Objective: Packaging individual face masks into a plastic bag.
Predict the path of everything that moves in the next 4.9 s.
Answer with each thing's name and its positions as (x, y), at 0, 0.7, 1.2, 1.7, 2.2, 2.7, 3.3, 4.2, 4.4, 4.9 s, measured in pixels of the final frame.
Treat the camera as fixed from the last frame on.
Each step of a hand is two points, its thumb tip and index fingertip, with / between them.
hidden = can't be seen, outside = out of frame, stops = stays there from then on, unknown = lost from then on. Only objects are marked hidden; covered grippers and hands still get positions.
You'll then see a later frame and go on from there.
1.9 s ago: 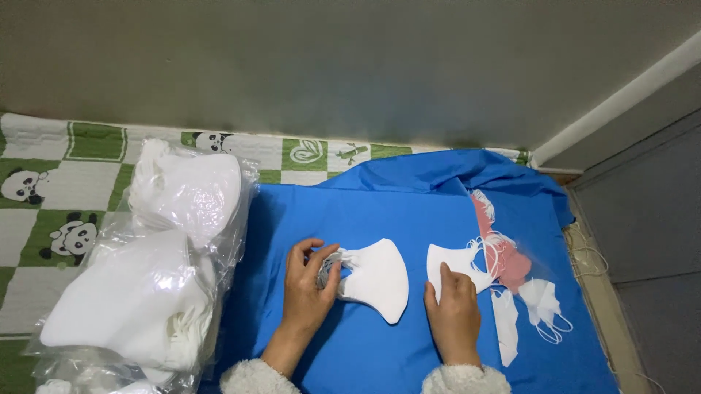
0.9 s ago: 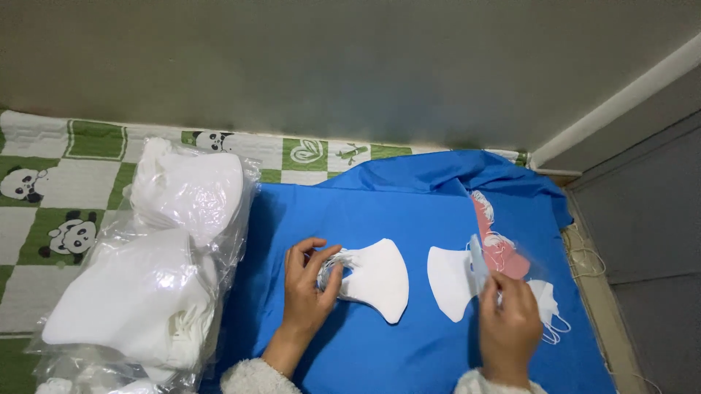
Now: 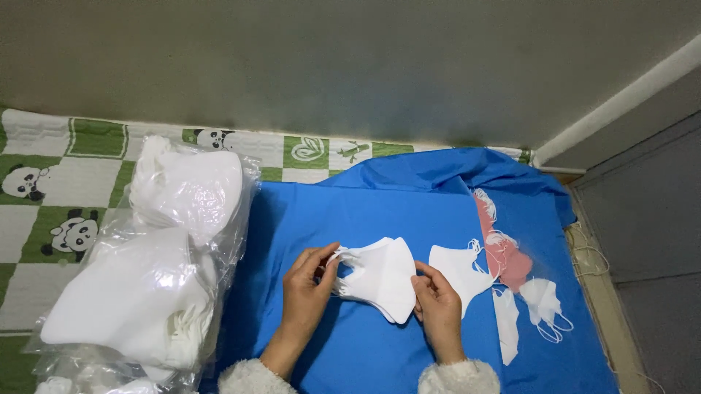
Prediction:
white face mask: (457, 275) (457, 275) (457, 275) (458, 268) (454, 278) (403, 289) (380, 277) (370, 277) stops
left hand: (340, 264)/(340, 245) (335, 266)/(337, 246) (341, 265)/(335, 241) (340, 263)/(334, 239) (340, 265)/(336, 242) (344, 292)/(337, 230) (339, 262)/(339, 247) stops
right hand: (414, 280)/(415, 262) (405, 283)/(414, 263) (420, 286)/(432, 263) (439, 292)/(446, 278) (460, 288)/(462, 283) (447, 308)/(447, 296) (413, 282)/(416, 262) (426, 288)/(439, 264) (433, 291)/(440, 276) (439, 286)/(441, 283)

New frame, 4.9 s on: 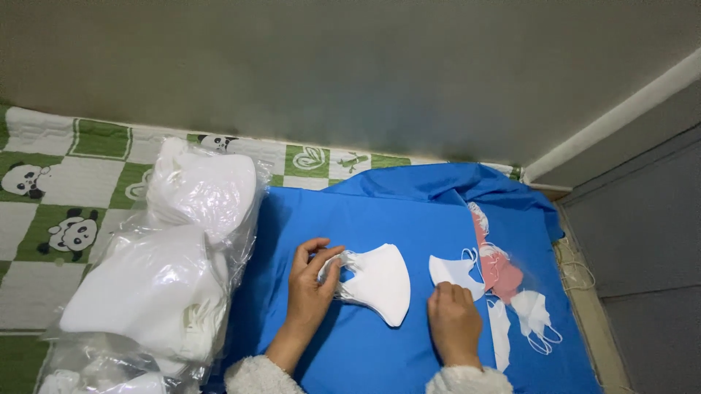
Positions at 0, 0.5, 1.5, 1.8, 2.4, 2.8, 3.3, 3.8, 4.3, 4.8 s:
white face mask: (456, 275) (407, 299) (380, 282) (379, 282) (387, 288) stops
loose bunch of white face masks: hidden hidden hidden hidden (504, 333) (504, 333) (504, 333) (488, 332) (480, 334) (519, 346)
left hand: (341, 264)/(344, 250) (342, 290)/(356, 242) (341, 264)/(342, 251) (339, 267)/(341, 253) (351, 272)/(343, 250) (337, 276)/(331, 259) (299, 282)/(294, 265) (321, 281)/(313, 268) (327, 281)/(317, 265) (333, 279)/(326, 262)
right hand: (439, 293)/(441, 289) (451, 315)/(452, 303) (412, 284)/(413, 268) (407, 285)/(407, 267) (536, 350)/(541, 342) (487, 325)/(488, 325) (493, 326)/(504, 325) (459, 342)/(494, 338) (468, 347)/(502, 341) (527, 367)/(540, 359)

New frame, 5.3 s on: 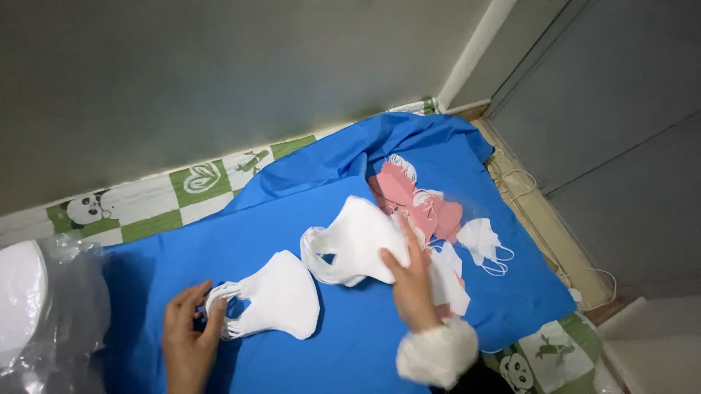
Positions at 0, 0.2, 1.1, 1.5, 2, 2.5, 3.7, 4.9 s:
white face mask: (447, 266) (446, 265) (445, 263) (472, 261) (398, 239) (392, 254) (269, 309) (261, 311)
white face mask: hidden hidden (438, 273) (453, 275) (376, 279) (350, 277) (350, 277) (357, 273)
left hand: (225, 306)/(211, 288) (224, 304)/(209, 284) (219, 316)/(210, 289) (214, 318)/(210, 289) (228, 307)/(216, 284) (222, 309)/(199, 281) (202, 321)/(199, 296) (209, 313)/(197, 289)
right hand: (381, 256)/(396, 219) (420, 256)/(434, 222) (448, 287)/(449, 279) (474, 284)/(472, 276) (415, 268)/(407, 258) (421, 272)/(419, 256) (309, 307)/(312, 282) (354, 319)/(360, 282)

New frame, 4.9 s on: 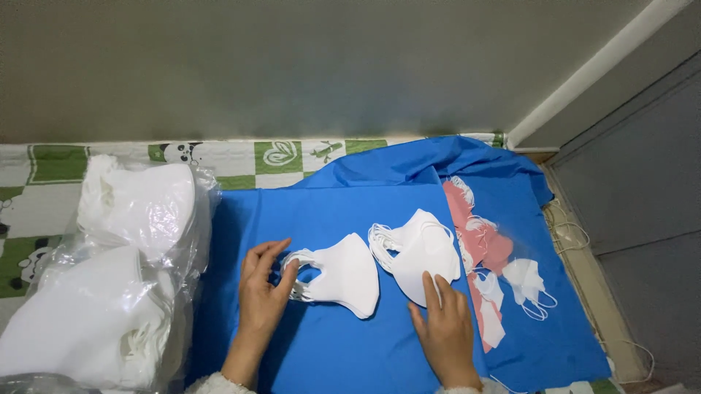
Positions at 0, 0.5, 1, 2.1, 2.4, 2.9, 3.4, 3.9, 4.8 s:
white face mask: (424, 266) (439, 284) (354, 276) (345, 277) (345, 277) (345, 277) (345, 277) hidden hidden
white face mask: hidden (423, 246) (423, 246) (423, 246) (423, 246) (422, 248) (423, 246) (368, 274) (348, 278)
left hand: (298, 266)/(290, 243) (306, 274)/(301, 244) (300, 272)/(297, 249) (295, 271)/(292, 247) (298, 271)/(293, 247) (299, 271)/(294, 249) (298, 271)/(294, 247) (312, 297)/(302, 236) (315, 272)/(295, 244)
right hand: (410, 308)/(425, 275) (474, 314)/(473, 304) (384, 283)/(386, 259) (406, 276)/(407, 256) (442, 270)/(458, 250) (431, 267)/(453, 245) (445, 263)/(454, 252) (409, 294)/(408, 280) (364, 292)/(384, 254)

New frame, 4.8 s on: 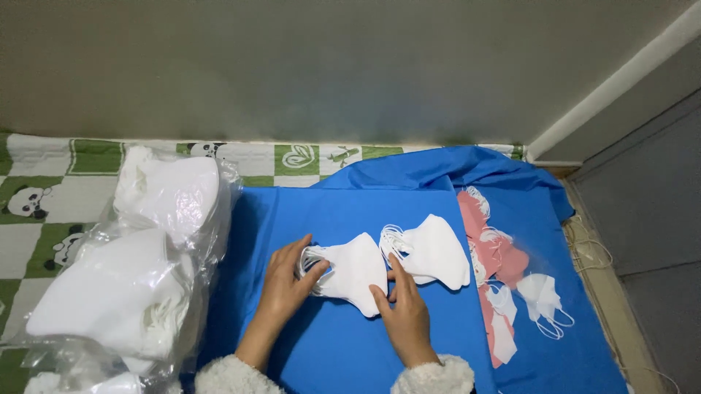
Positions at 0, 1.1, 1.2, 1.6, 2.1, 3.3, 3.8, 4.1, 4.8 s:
stack of white face masks: (355, 275) (360, 315) (354, 311) (351, 317) (346, 317) (365, 317) (357, 328) (361, 325) (366, 326)
left hand: (327, 266)/(309, 240) (343, 317)/(347, 305) (345, 318)/(346, 293) (347, 330)/(338, 285) (336, 325)/(344, 282) (369, 391)/(372, 342) (351, 342)/(346, 324) (360, 344)/(355, 309) (369, 339)/(362, 317)
right hand: (373, 290)/(393, 254) (368, 332)/(383, 280) (369, 328)/(378, 278) (364, 332)/(385, 281) (345, 339)/(370, 292) (387, 329)/(395, 272) (380, 347)/(369, 298) (372, 350)/(381, 297) (377, 351)/(382, 293)

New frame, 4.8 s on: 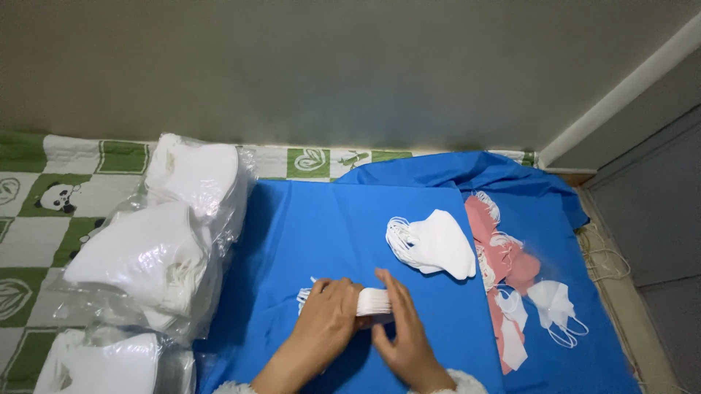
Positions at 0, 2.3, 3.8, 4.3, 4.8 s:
stack of white face masks: (367, 303) (358, 298) (349, 289) (344, 295) (336, 297)
left hand: (370, 316)/(364, 294) (325, 286)/(314, 259) (307, 244)/(295, 202) (320, 241)/(329, 212) (319, 239)/(329, 218)

